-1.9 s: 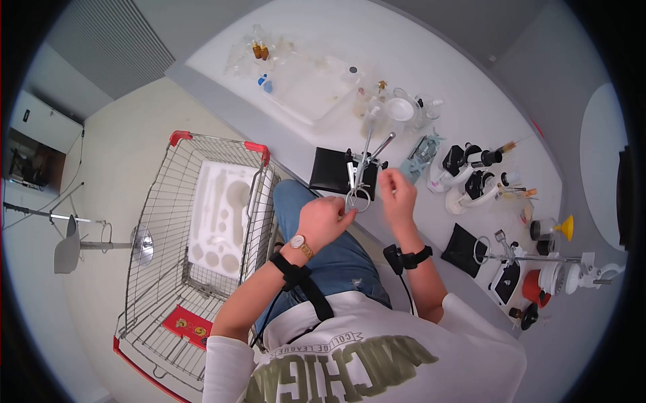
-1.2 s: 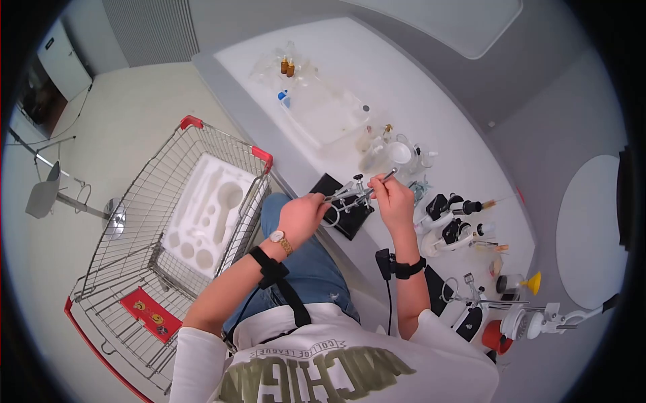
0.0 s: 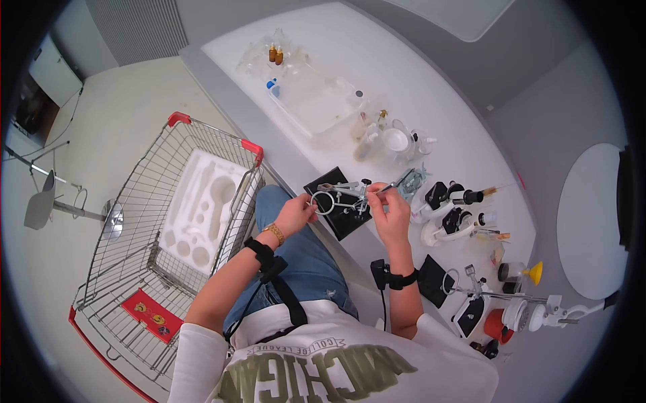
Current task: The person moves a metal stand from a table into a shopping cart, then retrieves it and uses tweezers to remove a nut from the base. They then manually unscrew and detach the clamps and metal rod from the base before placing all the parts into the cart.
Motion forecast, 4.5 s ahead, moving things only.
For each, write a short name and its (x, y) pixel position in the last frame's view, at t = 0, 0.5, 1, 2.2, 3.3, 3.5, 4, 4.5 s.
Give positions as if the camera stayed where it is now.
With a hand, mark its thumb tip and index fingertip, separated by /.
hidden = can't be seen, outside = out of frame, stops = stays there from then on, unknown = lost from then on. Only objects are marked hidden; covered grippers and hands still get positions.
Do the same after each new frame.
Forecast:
left hand: (316, 205)/(314, 206) (315, 205)/(315, 205) (315, 205)/(315, 207) (320, 187)/(322, 199) (335, 191)/(328, 203) (330, 192)/(330, 198) stops
right hand: (372, 194)/(375, 191) (386, 204)/(388, 197) (368, 203)/(362, 211) (371, 197)/(366, 218) (374, 210)/(373, 206) (369, 213)/(370, 208) (365, 218)/(368, 212) (361, 208)/(360, 209)

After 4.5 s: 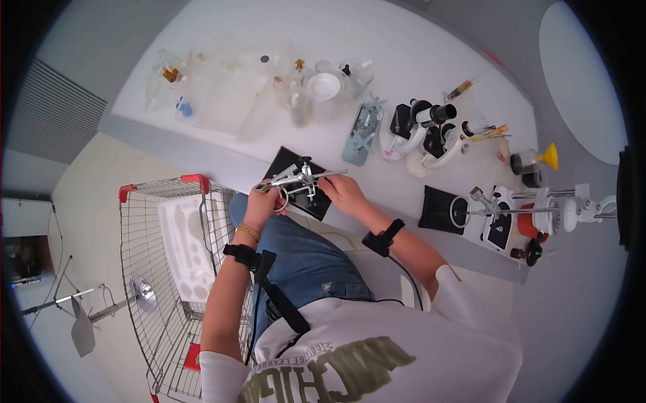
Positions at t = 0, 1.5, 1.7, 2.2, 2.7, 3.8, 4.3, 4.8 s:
metal lab stand with black base and clamps: (298, 181) (297, 183) (296, 184) (291, 194) (291, 197) (307, 193) (303, 193) (301, 188)
left hand: (278, 187)/(281, 189) (281, 187)/(282, 190) (274, 187)/(278, 192) (258, 206)/(267, 210) (259, 208)/(266, 213) (299, 216)/(296, 225) (303, 215)/(294, 207) (316, 213)/(296, 182)
right hand: (318, 186)/(320, 184) (320, 168)/(319, 185) (321, 170)/(320, 181) (307, 200)/(305, 185) (299, 189)/(302, 188) (311, 200)/(309, 194) (312, 200)/(311, 194) (310, 208)/(316, 193)

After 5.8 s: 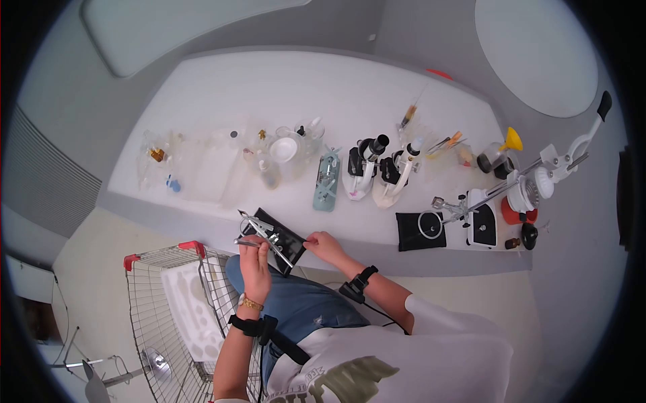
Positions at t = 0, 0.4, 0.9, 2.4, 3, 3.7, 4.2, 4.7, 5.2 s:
metal lab stand with black base and clamps: (272, 240) (258, 249) (260, 261) (272, 246) (259, 249) (261, 249) (266, 246) (258, 258) (255, 257)
left hand: (265, 244)/(267, 245) (204, 262)/(216, 262) (204, 263)/(214, 263) (229, 250)/(228, 248) (246, 267)/(218, 256) (283, 258)/(277, 252) (253, 267)/(245, 252) (217, 288)/(217, 255) (198, 273)/(215, 259)
right hand: (304, 244)/(309, 239) (290, 240)/(294, 237) (281, 241)/(291, 246) (279, 215)/(286, 227) (276, 214)/(284, 223) (296, 215)/(296, 219) (300, 228)/(296, 226) (310, 210)/(297, 202) (432, 135)/(442, 127)

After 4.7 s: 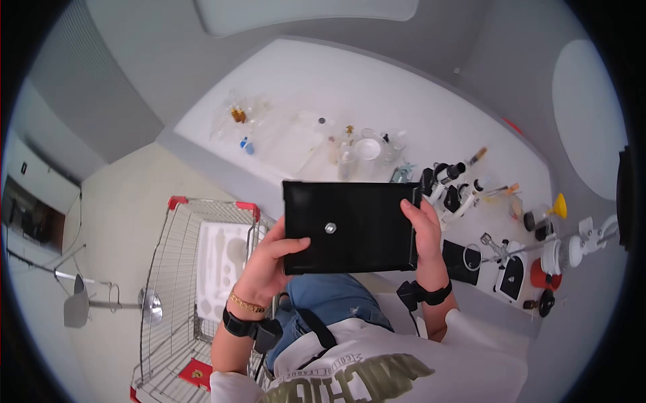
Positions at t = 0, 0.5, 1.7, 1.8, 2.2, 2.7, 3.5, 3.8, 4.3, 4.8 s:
metal lab stand with black base and clamps: (349, 227) (340, 227) (297, 241) (291, 249) (284, 265) (274, 268) (276, 272) (265, 258) (259, 271) (262, 275)
long metal tweezers: hidden hidden (502, 193) (511, 195) (529, 182) (527, 184) (538, 130) (473, 126) (298, 271) (295, 270)
left hand: (306, 240)/(313, 213) (286, 223)/(303, 217) (241, 253)/(247, 240) (234, 260)/(240, 245) (227, 275)/(232, 258) (218, 278)/(225, 263) (224, 285)/(229, 267) (211, 272)/(223, 255) (206, 274)/(232, 262) (211, 277)/(239, 267)
right hand: (404, 201)/(392, 192) (504, 174)/(512, 170) (516, 189)/(516, 193) (525, 189)/(525, 192) (544, 184)/(549, 183) (540, 183)/(541, 188) (541, 139)/(538, 131) (476, 172)/(461, 146) (327, 284)/(312, 267) (329, 275)/(313, 265)

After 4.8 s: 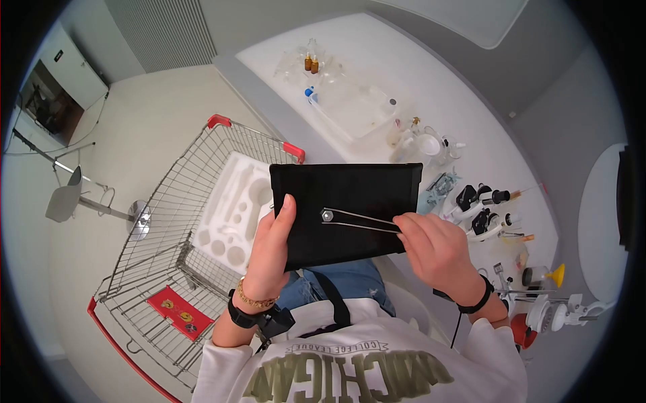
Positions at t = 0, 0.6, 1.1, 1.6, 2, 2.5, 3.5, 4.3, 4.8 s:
metal lab stand with black base and clamps: (344, 213) (337, 204) (342, 208) (337, 206) (327, 202) (326, 193) (320, 199) (326, 200) (321, 196)
long metal tweezers: (365, 222) (357, 216) (351, 211) (351, 211) (342, 207) (334, 212) (330, 211) (328, 209) (324, 202)
left hand: (286, 195)/(313, 196) (292, 191)/(318, 191) (283, 188)/(318, 193) (273, 186)/(316, 188) (268, 185)/(304, 184) (275, 187)/(300, 185) (258, 184)/(294, 202) (260, 188)/(283, 223) (269, 188)/(283, 223)
right hand: (406, 235)/(401, 219) (400, 240)/(395, 228) (401, 212)/(392, 196) (391, 216)/(388, 203) (373, 223)/(376, 216) (349, 241)/(356, 237) (359, 230)/(364, 222) (356, 224)/(360, 215) (341, 227)/(350, 227)

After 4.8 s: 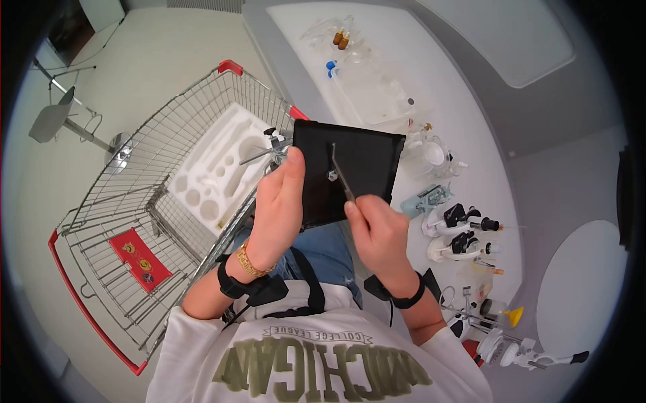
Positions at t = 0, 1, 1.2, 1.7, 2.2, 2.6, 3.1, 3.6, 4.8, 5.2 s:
metal lab stand with black base and clamps: (342, 172) (348, 180) (354, 185) (343, 175) (326, 168) (352, 197) (330, 234) (318, 233) (334, 204) (336, 207)
long metal tweezers: (343, 179) (406, 203) (420, 210) (420, 210) (420, 210) (420, 210) (420, 210) (420, 210) hidden hidden
left hand: (289, 147)/(289, 191) (292, 157)/(308, 175) (301, 163)/(301, 202) (319, 179)/(314, 206) (341, 187)/(331, 186) (318, 210)/(325, 203) (325, 225)/(336, 225) (317, 221)/(318, 219) (294, 186)/(297, 168) (310, 219)/(320, 206)
right hand: (348, 210)/(358, 213) (402, 207)/(408, 205) (378, 205)/(392, 198) (338, 200)/(349, 198) (339, 188)/(344, 188) (426, 202)/(415, 177) (391, 293)/(390, 280) (367, 280)/(372, 267) (377, 184)/(363, 195) (424, 183)/(403, 186)

